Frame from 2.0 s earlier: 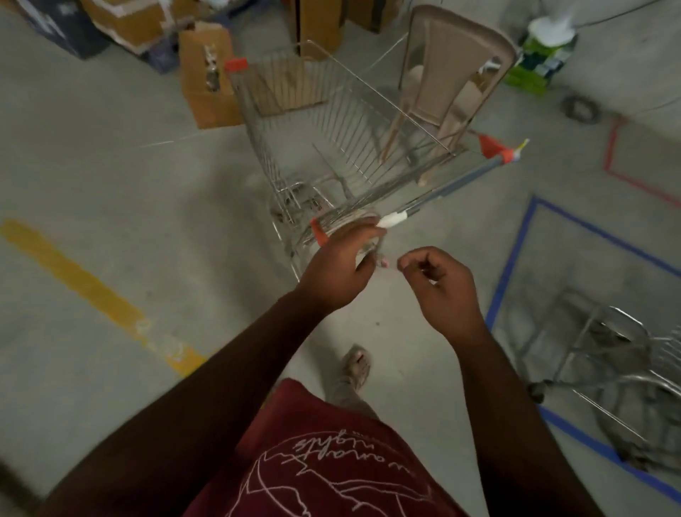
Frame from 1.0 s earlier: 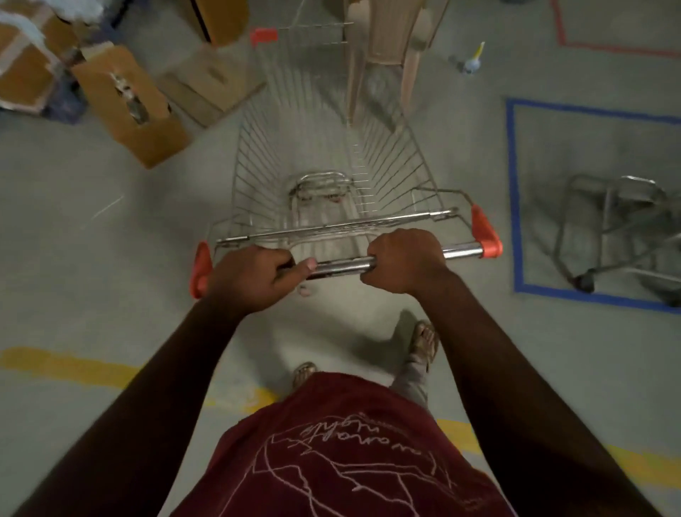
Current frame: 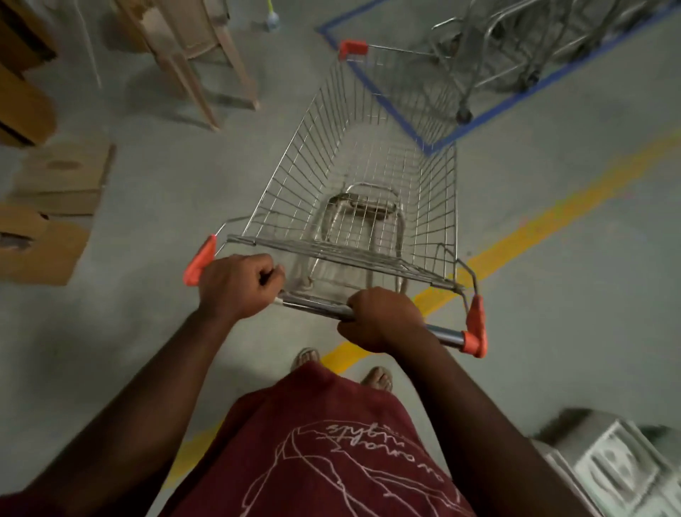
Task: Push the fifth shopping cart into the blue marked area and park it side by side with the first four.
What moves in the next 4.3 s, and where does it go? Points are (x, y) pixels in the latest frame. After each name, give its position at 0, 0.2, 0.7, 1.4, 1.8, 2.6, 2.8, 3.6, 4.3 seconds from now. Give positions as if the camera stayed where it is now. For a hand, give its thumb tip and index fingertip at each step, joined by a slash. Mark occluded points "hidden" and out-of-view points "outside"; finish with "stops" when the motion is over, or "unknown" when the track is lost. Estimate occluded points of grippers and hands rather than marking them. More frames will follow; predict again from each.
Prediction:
wire shopping cart with orange corners: (362, 181) (378, 189) (401, 206) (579, 151) outside outside outside outside outside
left hand: (279, 266)/(257, 282) (288, 269)/(267, 278) (309, 266)/(288, 267) (465, 189)/(442, 192) (598, 133)/(572, 139) outside outside outside outside
right hand: (342, 320)/(352, 312) (345, 331)/(356, 326) (349, 329)/(367, 336) (492, 264)/(508, 277) (631, 201)/(641, 218) outside outside outside outside

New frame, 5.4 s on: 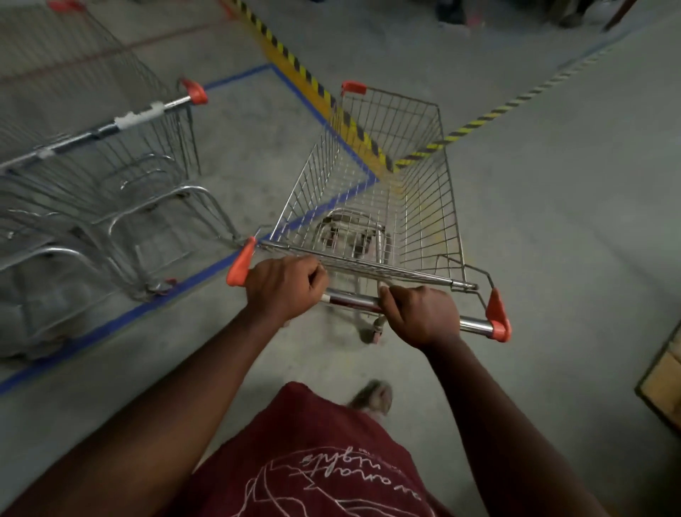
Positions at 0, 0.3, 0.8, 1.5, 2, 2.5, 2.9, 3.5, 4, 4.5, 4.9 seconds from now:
wire shopping cart with orange corners: (370, 197) (364, 156) (335, 106) (286, 73) (256, 71) (244, 71) stops
left hand: (316, 269)/(304, 276) (351, 206)/(340, 216) (350, 129)/(340, 141) (307, 76)/(301, 86) (283, 66)/(279, 75) (233, 71)/(211, 59) (251, 88)/(229, 88) (250, 94)/(228, 91) (251, 100)/(226, 95) (245, 95)/(204, 74) (230, 94)/(203, 78)
right hand: (382, 286)/(396, 302) (415, 206)/(426, 223) (401, 122)/(409, 137) (351, 66)/(363, 83) (323, 52)/(336, 67) (314, 57)/(322, 66) (314, 51)/(325, 65) (306, 55)/(329, 67) (305, 64)/(330, 70) (307, 56)/(330, 74) (295, 71)/(308, 79)

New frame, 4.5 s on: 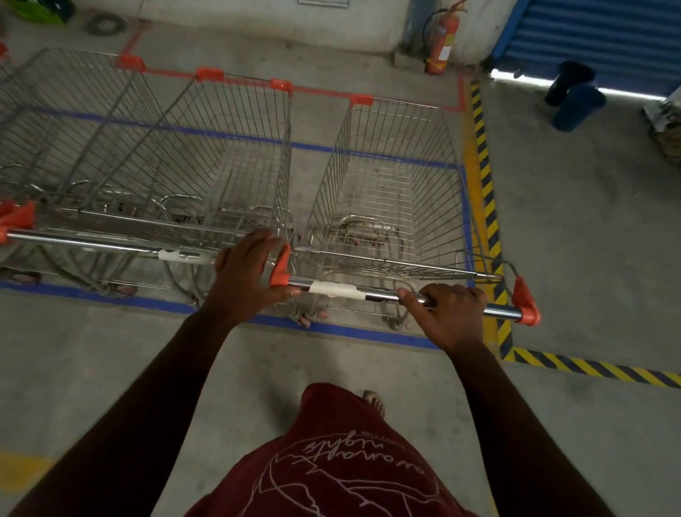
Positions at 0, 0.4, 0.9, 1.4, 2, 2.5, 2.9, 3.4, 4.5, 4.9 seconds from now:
wire shopping cart with orange corners: (388, 205) (386, 202) (380, 198) (385, 202) (387, 202) (401, 198) stops
left hand: (297, 291)/(280, 241) (279, 284)/(272, 247) (272, 281)/(271, 247) (271, 288)/(263, 243) (242, 292)/(234, 260) (72, 291)/(83, 273) (12, 258)/outside outside/(2, 200) outside/(9, 204) outside/(2, 197)
right hand: (405, 288)/(430, 311) (377, 295)/(401, 296) (371, 288)/(397, 287) (376, 295)/(393, 278) (342, 287)/(363, 266) (96, 293)/(105, 265) (21, 267)/(28, 238) outside/(13, 226) outside/(10, 225) outside/(13, 225)

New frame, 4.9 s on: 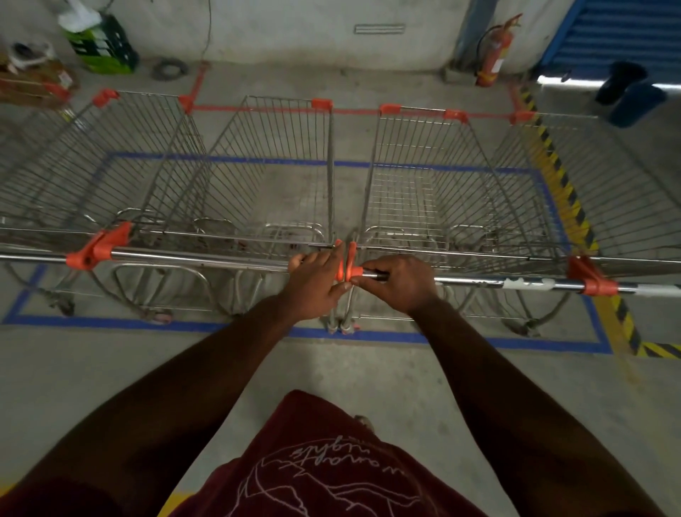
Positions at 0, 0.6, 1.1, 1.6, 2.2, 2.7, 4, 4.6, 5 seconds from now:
wire shopping cart with orange corners: (37, 155) (37, 155) (37, 155) (37, 155) (37, 155) (37, 155) (37, 155) (37, 155) outside
left hand: (349, 282)/(338, 241) (321, 288)/(312, 249) (251, 305)/(256, 274) (73, 306)/(75, 277) (80, 267)/(95, 236) (86, 261)/(96, 230) outside outside outside
right hand: (355, 276)/(363, 266) (350, 278)/(362, 254) (258, 296)/(257, 277) (60, 307)/(61, 284) (79, 265)/(108, 249) (83, 256)/(111, 253) outside outside outside

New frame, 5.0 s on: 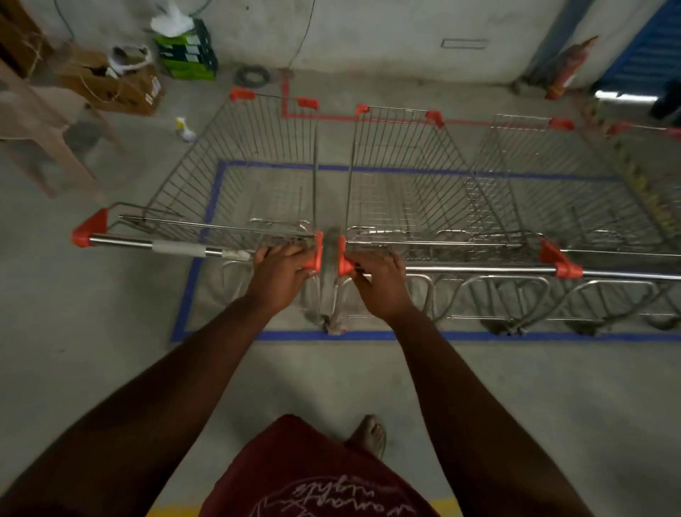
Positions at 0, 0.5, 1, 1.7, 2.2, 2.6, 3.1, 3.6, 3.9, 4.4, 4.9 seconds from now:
left hand: (312, 274)/(315, 253) (320, 273)/(322, 253) (333, 273)/(329, 249) (333, 271)/(324, 249) (336, 269)/(325, 249) (337, 266)/(326, 250) (336, 263)/(327, 245) (384, 264)/(387, 244) (456, 270)/(460, 248) (474, 270)/(475, 255) (480, 273)/(475, 252)
right hand: (349, 271)/(347, 257) (349, 260)/(344, 252) (353, 262)/(347, 250) (353, 260)/(346, 251) (353, 263)/(347, 252) (352, 259)/(345, 249) (347, 261)/(346, 247) (437, 250)/(440, 227) (552, 262)/(594, 254) (558, 271)/(558, 254) (557, 271)/(565, 252)

